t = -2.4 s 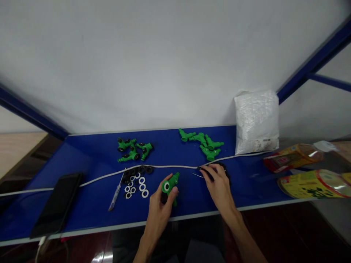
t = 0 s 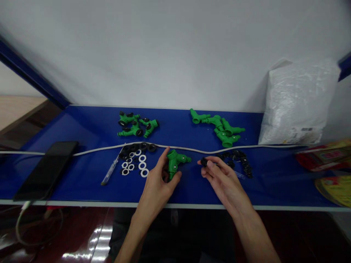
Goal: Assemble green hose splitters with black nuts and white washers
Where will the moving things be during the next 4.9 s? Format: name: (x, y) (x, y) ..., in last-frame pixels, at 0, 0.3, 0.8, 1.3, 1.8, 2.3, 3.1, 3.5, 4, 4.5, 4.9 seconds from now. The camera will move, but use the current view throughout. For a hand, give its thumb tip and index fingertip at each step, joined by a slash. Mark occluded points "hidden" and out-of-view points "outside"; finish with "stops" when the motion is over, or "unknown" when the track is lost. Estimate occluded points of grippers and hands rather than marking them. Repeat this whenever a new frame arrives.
small black valve knob: (204, 162) (202, 162) (191, 164) (181, 166) (183, 167) stops
left hand: (178, 172)/(168, 147) (173, 168)/(173, 152) (167, 172)/(164, 160) (168, 172)/(167, 163) (170, 173)/(168, 164) (171, 175)/(167, 160) (170, 174)/(169, 164) stops
right hand: (208, 162)/(206, 160) (206, 164)/(203, 156) (192, 168)/(191, 161) (183, 168)/(178, 164) (181, 168)/(177, 168) (182, 173)/(185, 158) (183, 169)/(183, 165) (185, 168)/(182, 161) (188, 170)/(178, 159) (188, 176)/(186, 167) (221, 176)/(222, 166)

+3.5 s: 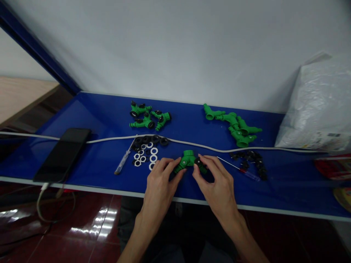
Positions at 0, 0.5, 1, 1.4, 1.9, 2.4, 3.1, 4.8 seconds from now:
screwdriver with red and clear blue handle: (243, 171) (243, 171) (243, 171) (243, 171) (236, 161) (222, 155) (212, 165) hidden
left hand: (181, 169)/(182, 159) (181, 168)/(181, 158) (182, 168)/(181, 159) (182, 168)/(180, 160) (182, 169)/(180, 159) (181, 169)/(180, 159) (181, 169)/(180, 159) (189, 174)/(183, 153)
right hand: (198, 165)/(196, 157) (202, 166)/(191, 154) (201, 172)/(199, 163) (237, 176)/(237, 166) (245, 170)/(244, 166) (228, 154)/(225, 151) (217, 173)/(206, 166) unknown

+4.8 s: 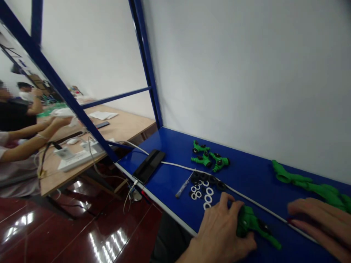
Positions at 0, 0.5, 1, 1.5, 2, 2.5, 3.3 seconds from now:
green Y-shaped hose splitter: (251, 222) (251, 218) (250, 217) (249, 213) (251, 214) stops
small black valve knob: (264, 228) (264, 227) (262, 225) (262, 221) stops
left hand: (256, 240)/(248, 208) (246, 224)/(248, 201) (245, 222)/(244, 203) (245, 219)/(245, 202) (245, 219)/(247, 202) (247, 220)/(249, 201) (248, 219)/(248, 199)

